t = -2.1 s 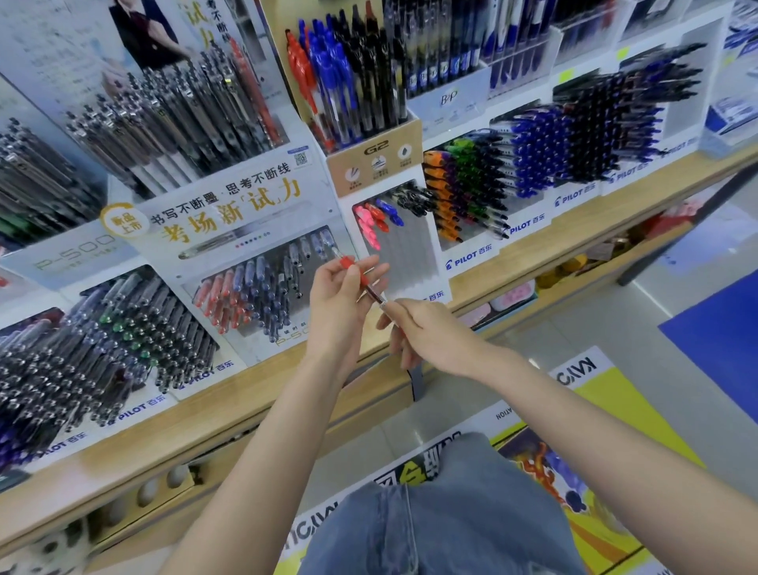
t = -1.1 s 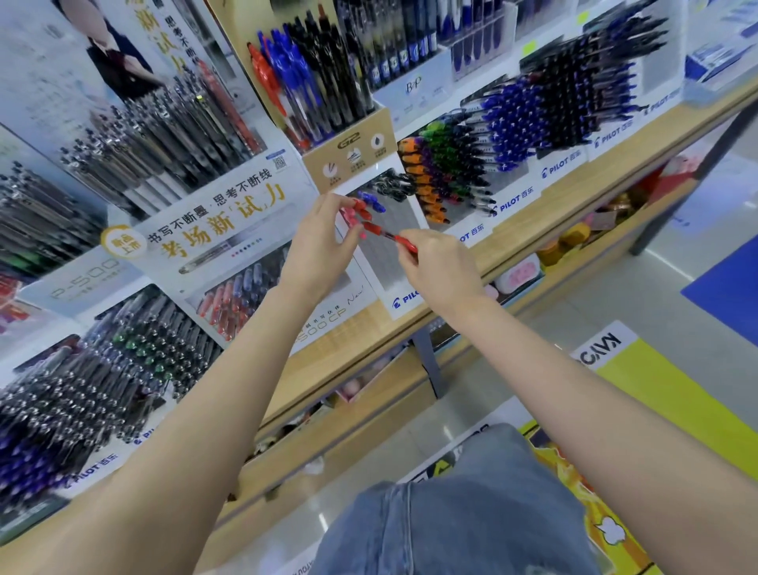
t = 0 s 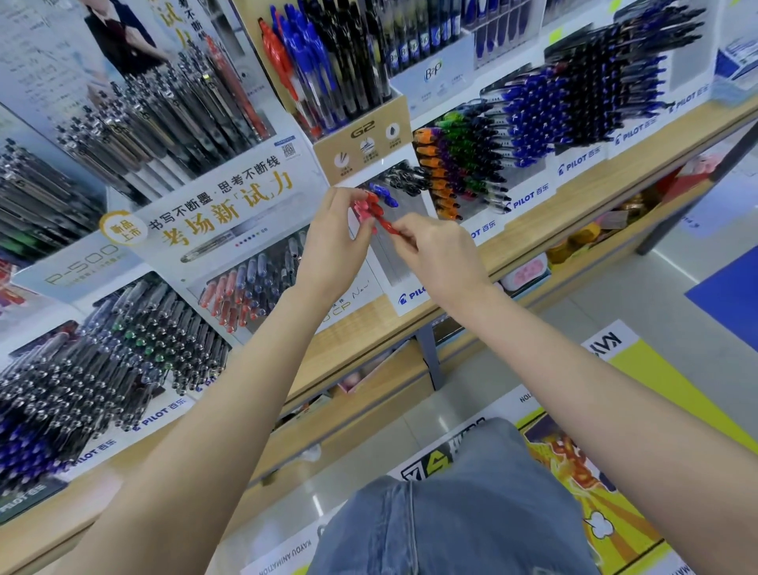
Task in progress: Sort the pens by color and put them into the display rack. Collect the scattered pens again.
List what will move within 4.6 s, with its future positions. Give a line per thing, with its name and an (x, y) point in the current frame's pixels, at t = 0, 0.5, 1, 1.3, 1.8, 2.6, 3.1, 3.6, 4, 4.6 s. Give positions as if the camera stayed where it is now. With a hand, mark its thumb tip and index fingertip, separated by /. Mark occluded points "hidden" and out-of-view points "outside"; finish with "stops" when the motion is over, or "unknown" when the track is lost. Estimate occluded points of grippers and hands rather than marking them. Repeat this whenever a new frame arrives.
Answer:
left hand: (367, 214)/(366, 194) (366, 216)/(366, 194) (362, 234)/(354, 215) (413, 411)/(412, 409) (746, 560)/(720, 552) outside outside unknown
right hand: (395, 231)/(397, 228) (380, 222)/(389, 222) (422, 240)/(425, 235) (546, 364)/(557, 365) outside outside outside outside unknown

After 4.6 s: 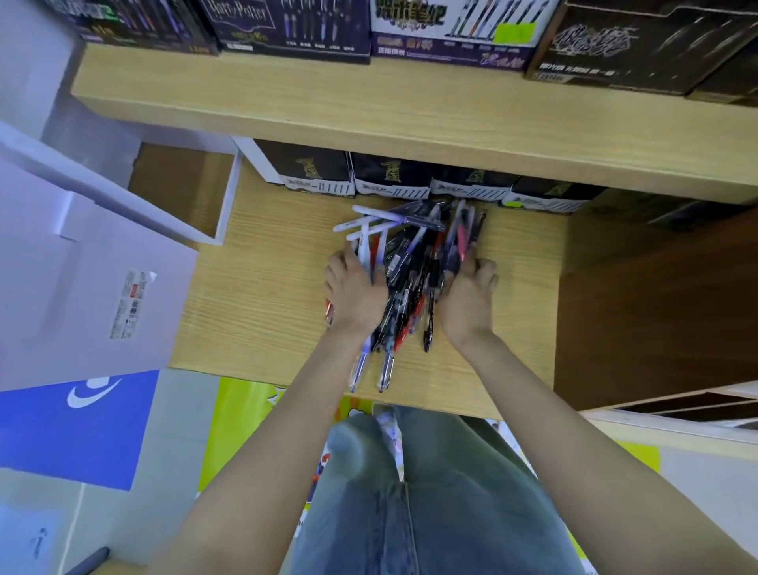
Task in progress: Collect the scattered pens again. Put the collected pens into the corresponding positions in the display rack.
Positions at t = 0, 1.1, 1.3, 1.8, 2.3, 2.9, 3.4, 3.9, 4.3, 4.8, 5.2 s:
pile of assorted pens: (409, 273) (412, 288) (412, 285) (401, 287) (407, 279) (407, 279) (407, 279) (407, 279) hidden hidden hidden
pink gel pen: (461, 247) (474, 255) (496, 254) (489, 276) (482, 297) (381, 331) (259, 557) outside outside outside outside
white pen with black cap: hidden hidden hidden hidden (482, 246) (386, 276) (268, 529) outside outside outside outside
white pen with black cap: hidden hidden hidden hidden (471, 254) (364, 291) (225, 546) outside outside outside outside
white pen with blue cap: hidden hidden (393, 210) (347, 239) (345, 241) (343, 308) (227, 566) outside outside outside outside
white pen with blue cap: hidden hidden (390, 207) (342, 236) (338, 235) (338, 309) (225, 571) outside outside outside outside
white pen with blue cap: hidden hidden (384, 213) (337, 241) (334, 235) (334, 310) (224, 574) outside outside outside outside
left hand: (378, 263)/(349, 240) (390, 239)/(373, 228) (364, 246)/(362, 226) (326, 276)/(317, 259) (343, 256)/(336, 251) (363, 319)/(372, 315) (259, 555)/(258, 549) outside outside outside outside
right hand: (454, 279)/(475, 241) (473, 260)/(479, 253) (495, 256)/(503, 249) (461, 296)/(472, 260) (479, 269)/(481, 259) (364, 305)/(360, 293) (244, 537)/(236, 544) outside outside outside outside

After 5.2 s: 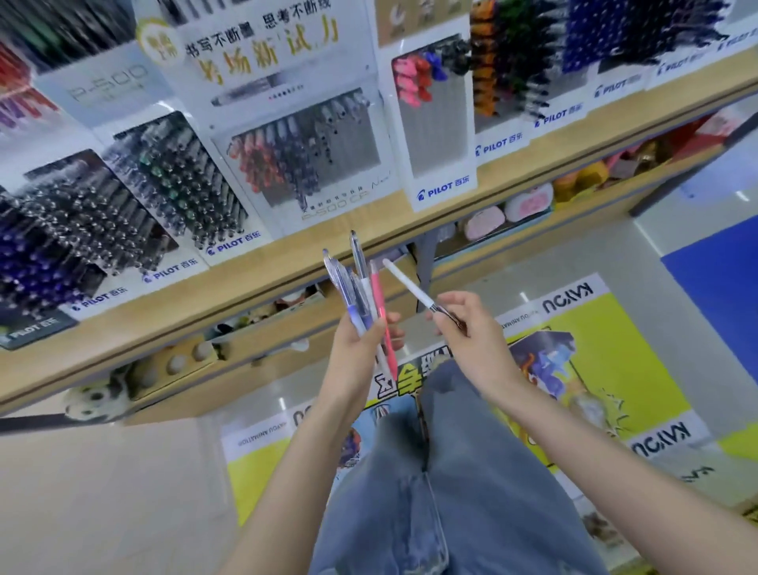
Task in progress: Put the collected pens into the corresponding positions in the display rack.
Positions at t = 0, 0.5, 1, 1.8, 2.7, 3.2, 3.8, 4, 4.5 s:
pink gel pen: (384, 320) (383, 255) (377, 238) (325, 264) (318, 258) (314, 247) (313, 242) stops
white pen with black cap: (424, 298) (405, 218) (396, 214) (370, 146) (360, 143) (359, 141) (358, 137) (356, 137) (350, 128)
white pen with black cap: (367, 290) (356, 233) (368, 235) (319, 261) (313, 254) (309, 245) (308, 238) stops
white pen with blue cap: (361, 311) (361, 252) (361, 236) (308, 248) (301, 239) (296, 230) (294, 223) stops
white pen with blue cap: (356, 314) (355, 255) (354, 239) (302, 248) (296, 239) (291, 231) (291, 224) stops
white pen with blue cap: (354, 315) (352, 257) (351, 239) (300, 249) (293, 240) (289, 231) (289, 224) stops
left hand: (381, 316)/(387, 304) (375, 240)/(384, 236) (379, 220)/(390, 232) (317, 241)/(327, 246) (314, 233)/(328, 248) (311, 221)/(326, 241) (310, 216)/(326, 235) stops
right hand: (436, 312)/(434, 301) (417, 231)/(412, 225) (394, 217)/(393, 208) (378, 153)/(383, 155) (362, 150)/(366, 151) (357, 145)/(364, 148) (358, 140)/(365, 144) (353, 140)/(360, 143) (345, 126)/(346, 119)

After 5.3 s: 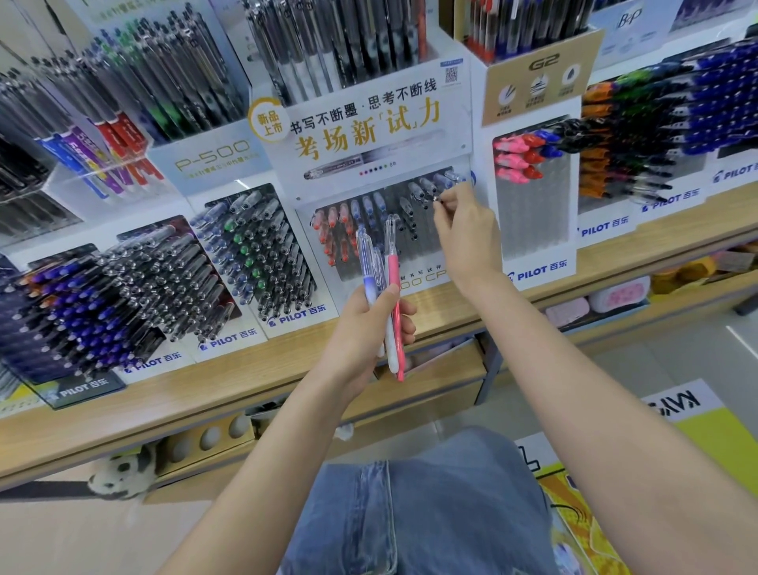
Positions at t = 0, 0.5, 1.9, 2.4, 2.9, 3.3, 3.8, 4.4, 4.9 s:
pink gel pen: (397, 315) (398, 315) (479, 295) (585, 243) (533, 198) (521, 190) (523, 190) (517, 183) (516, 188)
white pen with black cap: (390, 311) (391, 312) (424, 274) (454, 271) (450, 285) (457, 274) (458, 268) (452, 267) (454, 260)
white pen with blue cap: (377, 290) (377, 291) (418, 272) (446, 266) (439, 277) (444, 268) (446, 264) (441, 262) (441, 255)
white pen with blue cap: (372, 290) (372, 290) (412, 272) (441, 265) (433, 275) (439, 267) (441, 263) (436, 261) (436, 255)
white pen with blue cap: (370, 290) (370, 290) (407, 272) (436, 265) (429, 274) (436, 266) (438, 263) (432, 261) (433, 254)
left hand: (395, 282)/(410, 307) (396, 283)/(405, 294) (447, 264)/(447, 286) (463, 250)/(470, 275) (458, 271)/(469, 291) (465, 263)/(477, 287) (465, 258)/(478, 277) (459, 257)/(465, 270) (461, 253)/(467, 270)
right hand: (440, 201)/(444, 201) (438, 209)/(443, 192) (488, 307)/(497, 296) (590, 243)/(593, 248) (541, 199)/(542, 206) (519, 186)/(527, 189) (528, 197)/(528, 198) (533, 190)/(531, 193) (524, 194)/(529, 192)

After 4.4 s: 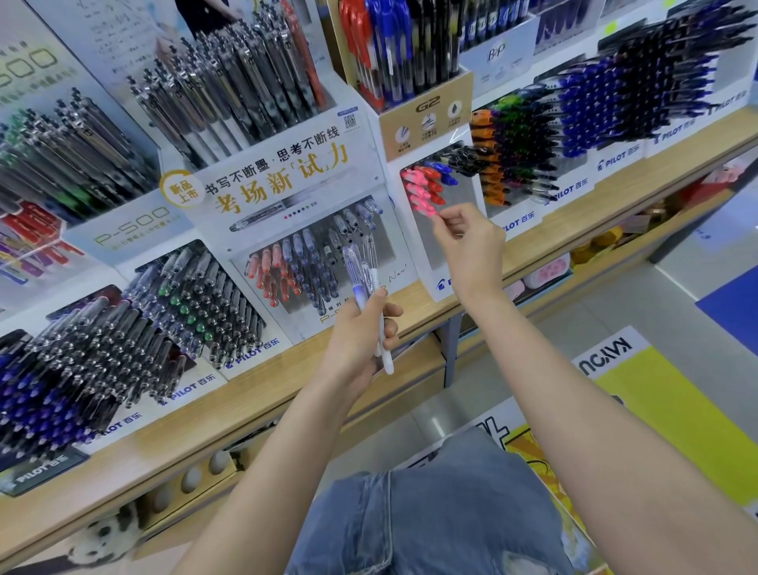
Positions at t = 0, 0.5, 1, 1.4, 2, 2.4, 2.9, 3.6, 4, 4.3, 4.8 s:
white pen with black cap: (379, 299) (379, 293) (385, 289) (406, 296) (414, 306) (415, 326) (383, 300) (379, 262) (370, 256) (360, 246) (358, 253)
white pen with blue cap: (368, 296) (367, 291) (373, 288) (391, 307) (361, 312) (379, 303) (345, 306) (321, 329) (320, 338) stops
white pen with blue cap: (364, 296) (362, 291) (369, 287) (385, 307) (354, 309) (370, 293) (336, 302) (311, 323) (308, 331) stops
white pen with blue cap: (360, 296) (360, 291) (366, 287) (382, 307) (351, 309) (367, 293) (333, 302) (308, 323) (305, 332) stops
left hand: (383, 289)/(391, 299) (384, 286)/(391, 301) (389, 278)/(398, 285) (408, 307)/(417, 314) (379, 299)/(382, 322) (392, 287)/(393, 311) (358, 291)/(372, 305) (322, 311)/(338, 308) (321, 318)/(337, 316) stops
right hand: (439, 216)/(439, 218) (433, 219)/(438, 216) (432, 218)/(436, 214) (417, 253)/(403, 295) (409, 277)/(393, 308) (395, 319)/(409, 324) (380, 303)/(372, 297) (389, 267)/(384, 265) (372, 256)/(372, 260) (356, 247)/(360, 246) (357, 253)/(362, 249)

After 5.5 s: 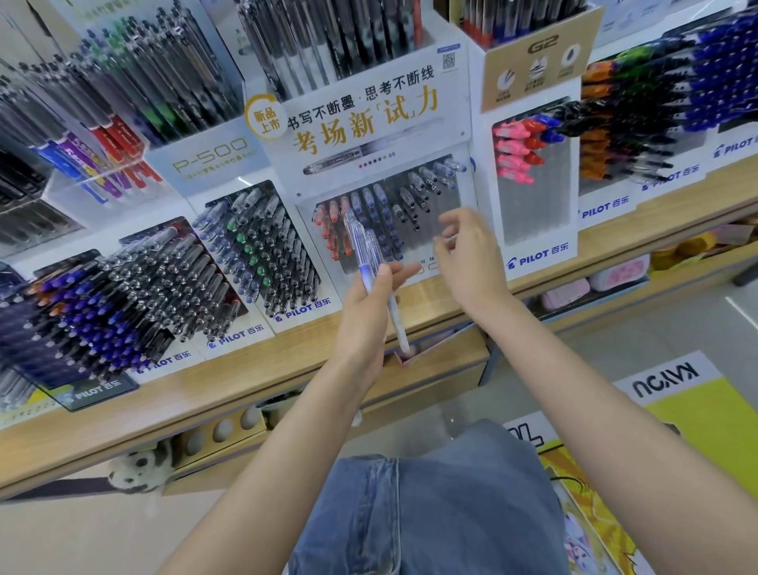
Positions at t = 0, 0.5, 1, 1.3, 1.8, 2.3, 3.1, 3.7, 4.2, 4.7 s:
white pen with blue cap: (388, 294) (404, 268) (474, 258) (486, 255) (523, 194) (492, 193) (486, 191) (466, 175) (462, 173) (469, 169)
white pen with blue cap: (371, 279) (391, 271) (410, 278) (419, 274) (424, 250) (415, 256) (425, 254) (417, 247) (427, 249) (463, 279)
white pen with blue cap: (367, 279) (387, 275) (406, 282) (415, 277) (400, 266) (390, 275) (399, 271) (390, 266) (401, 265) (420, 281)
left hand: (384, 267)/(407, 268) (408, 266)/(425, 259) (425, 279)/(429, 302) (434, 273)/(436, 290) (418, 254)/(431, 275) (407, 262)/(423, 281) (416, 258)/(432, 278) (405, 255)/(422, 272) (417, 254)/(434, 274) (437, 271)/(445, 294)
right hand: (440, 233)/(440, 216) (399, 301)/(396, 291) (463, 255)/(468, 256) (524, 216)/(525, 218) (538, 198)/(553, 203) (499, 200)/(508, 206) (486, 199)/(498, 202) (465, 183)/(468, 176) (466, 177)/(467, 177) (487, 243)/(496, 250)

